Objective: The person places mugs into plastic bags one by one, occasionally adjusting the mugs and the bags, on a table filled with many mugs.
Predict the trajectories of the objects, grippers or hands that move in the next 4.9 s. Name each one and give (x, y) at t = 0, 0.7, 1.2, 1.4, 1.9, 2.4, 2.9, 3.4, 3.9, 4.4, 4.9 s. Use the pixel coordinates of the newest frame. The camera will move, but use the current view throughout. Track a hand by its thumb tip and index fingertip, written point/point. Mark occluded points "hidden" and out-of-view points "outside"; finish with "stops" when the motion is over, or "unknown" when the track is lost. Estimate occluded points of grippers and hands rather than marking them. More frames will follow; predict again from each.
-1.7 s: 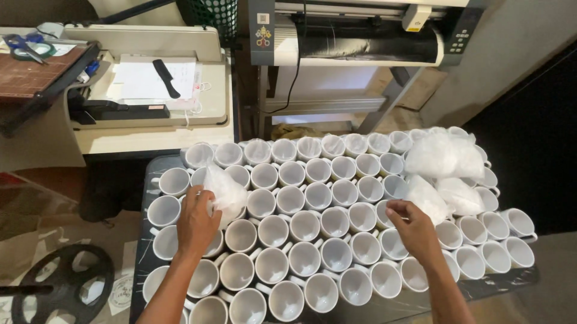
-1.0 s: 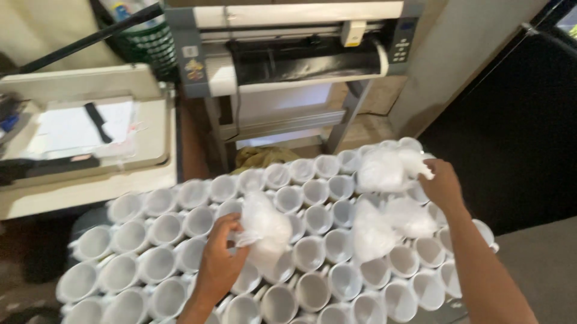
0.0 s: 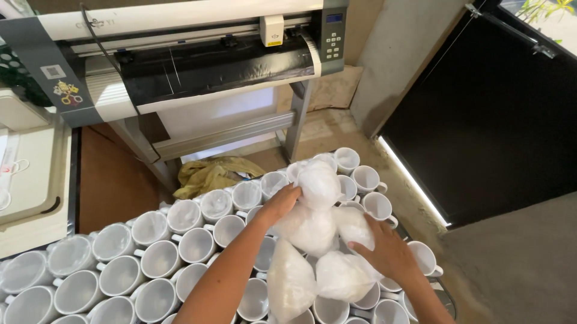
bundle of white plastic bags: (318, 184) (217, 251) outside outside outside outside outside outside outside outside outside
bundle of white plastic bags: (353, 227) (350, 266) stops
left hand: (298, 189)/(304, 194) (201, 259)/(193, 242) outside outside outside outside outside outside outside outside outside
right hand: (350, 245)/(368, 212) (235, 268)/(242, 233) outside outside outside outside outside outside outside outside outside

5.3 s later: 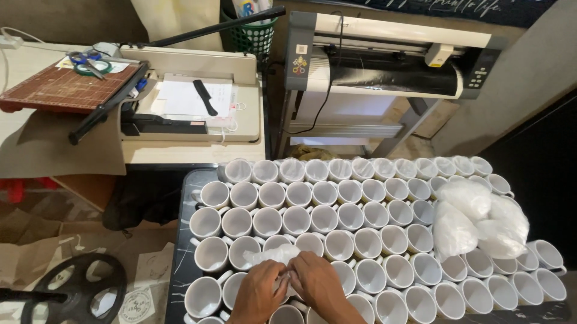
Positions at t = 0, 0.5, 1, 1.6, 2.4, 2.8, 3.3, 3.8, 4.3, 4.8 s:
bundle of white plastic bags: (280, 257) (281, 255) (276, 258) (280, 256) (279, 254) (280, 254) (278, 255) (279, 254) (280, 249) (281, 231)
left hand: (285, 278)/(282, 272) (289, 274)/(286, 270) (284, 272)/(279, 270) (286, 275)/(285, 270) (285, 273)/(281, 269) (286, 278)/(285, 273) (286, 273)/(282, 269) (283, 278)/(284, 271) (288, 268)/(285, 266) (288, 249)/(285, 245)
right hand: (292, 275)/(293, 269) (292, 268)/(297, 266) (289, 270)/(293, 264) (292, 271)/(294, 266) (290, 272)/(293, 264) (294, 273)/(298, 269) (291, 272)/(296, 264) (293, 269)/(298, 264) (292, 264)/(297, 259) (295, 246)/(300, 241)

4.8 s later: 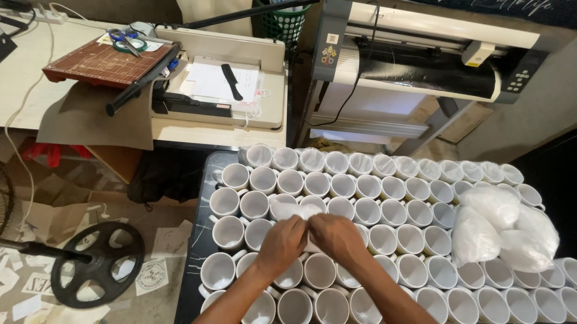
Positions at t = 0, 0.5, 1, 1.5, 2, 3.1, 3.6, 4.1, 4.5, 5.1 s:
bundle of white plastic bags: (299, 216) (310, 222) (306, 234) (301, 229) (300, 234) (296, 233) (298, 231) (301, 240) (302, 238) (306, 239)
left hand: (305, 233)/(303, 229) (306, 221)/(303, 218) (299, 232)/(303, 226) (299, 224)/(295, 222) (296, 235)/(294, 229) (293, 238)/(289, 226) (295, 233)/(293, 231) (287, 221)/(293, 223) (291, 235)/(292, 219) (299, 237)/(297, 229)
right hand: (312, 232)/(317, 228) (312, 221)/(317, 218) (307, 223)/(312, 224) (309, 221)/(311, 218) (306, 231)/(306, 226) (302, 238)/(306, 232) (304, 234)/(307, 230) (305, 239)/(308, 229) (306, 242)/(307, 230) (309, 238)/(314, 229)

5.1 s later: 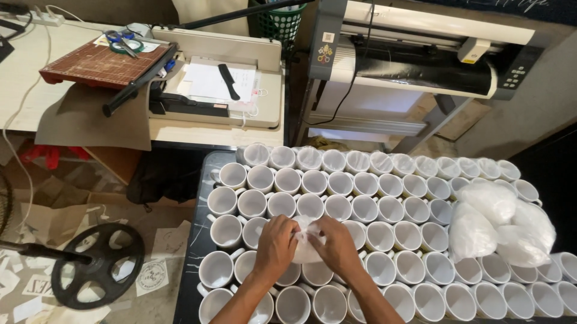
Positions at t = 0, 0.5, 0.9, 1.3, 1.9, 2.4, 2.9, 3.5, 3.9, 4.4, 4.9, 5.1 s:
bundle of white plastic bags: (305, 239) (312, 234) (341, 215) (374, 226) (379, 226) (365, 231) (391, 235) (390, 230) (399, 234) (401, 233) (396, 237) (392, 237)
clear plastic bag: hidden hidden hidden hidden hidden hidden hidden hidden hidden hidden (416, 223) (439, 213)
left hand: (298, 238)/(296, 229) (296, 226)/(297, 221) (322, 219)/(321, 219) (364, 231)/(361, 228) (353, 229)/(358, 233) (358, 240)/(352, 223) (374, 248)/(375, 230) (379, 252)/(386, 220) (406, 243)/(398, 209) (393, 237)/(392, 221) (391, 242)/(389, 233) (389, 242)/(387, 234)
right hand: (308, 238)/(313, 229) (329, 229)/(324, 221) (374, 224)/(374, 218) (378, 241)/(377, 232) (380, 245)/(403, 207) (369, 252)/(373, 222) (400, 251)/(401, 229) (392, 242)/(386, 223) (405, 226)/(406, 217) (412, 229)/(422, 209) (431, 223)/(424, 220) (489, 206)/(473, 205)

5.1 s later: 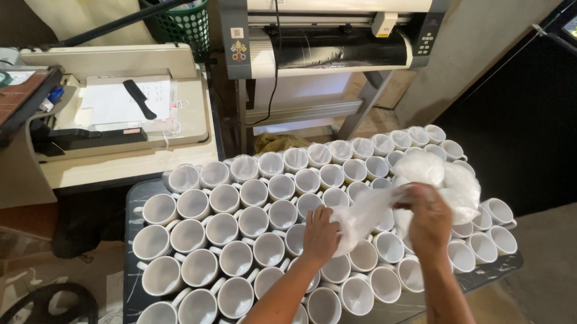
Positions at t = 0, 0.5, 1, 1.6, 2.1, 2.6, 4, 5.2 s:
clear plastic bag: (374, 203) (365, 172) (229, 229) (235, 264) (239, 245) (260, 256) (245, 238) (209, 251)
left hand: (341, 238)/(338, 230) (322, 220)/(313, 202) (194, 237)/(200, 237) (191, 241)/(198, 241) (183, 246)/(192, 238) (228, 247)/(254, 245) (227, 242)/(233, 241) (175, 277)/(165, 252)
right hand: (416, 188)/(403, 189) (380, 210)/(376, 212) (247, 293)/(255, 282) (250, 240)/(254, 245) (276, 218)/(268, 225) (277, 240)/(258, 245) (225, 273)/(236, 263) (240, 278)/(237, 238)

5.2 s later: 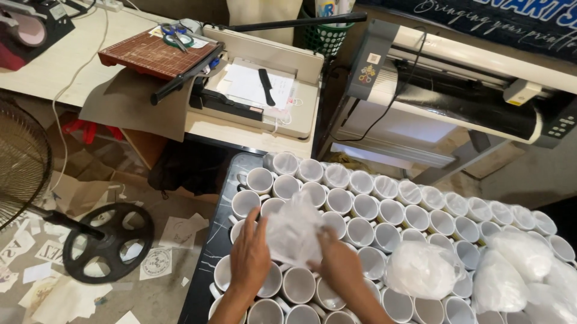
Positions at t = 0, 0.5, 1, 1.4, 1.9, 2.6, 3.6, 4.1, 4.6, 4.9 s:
clear plastic bag: (294, 231) (302, 244) (309, 243) (310, 243) (311, 224) (338, 205) (356, 221) (364, 236) (357, 253) (356, 253)
white mug with yellow print: (260, 181) (260, 181) (261, 184) (254, 177) (317, 182) (333, 213) (350, 220) (347, 223) (346, 232) (343, 232)
left hand: (263, 240)/(263, 216) (269, 257)/(274, 225) (278, 256)/(283, 226) (280, 255)/(283, 224) (286, 225)/(285, 192) (339, 259)/(365, 233) (340, 270)/(344, 259) (370, 281)/(367, 279) (325, 220)/(331, 213) (310, 208)/(329, 212)
right hand: (310, 267)/(317, 230) (274, 185)/(275, 174) (264, 202)/(250, 174) (259, 195)/(246, 164) (345, 188)/(328, 176) (328, 258)/(356, 224) (351, 249)/(353, 231) (332, 286)/(355, 257) (326, 286)/(360, 250) (328, 270)/(364, 240)

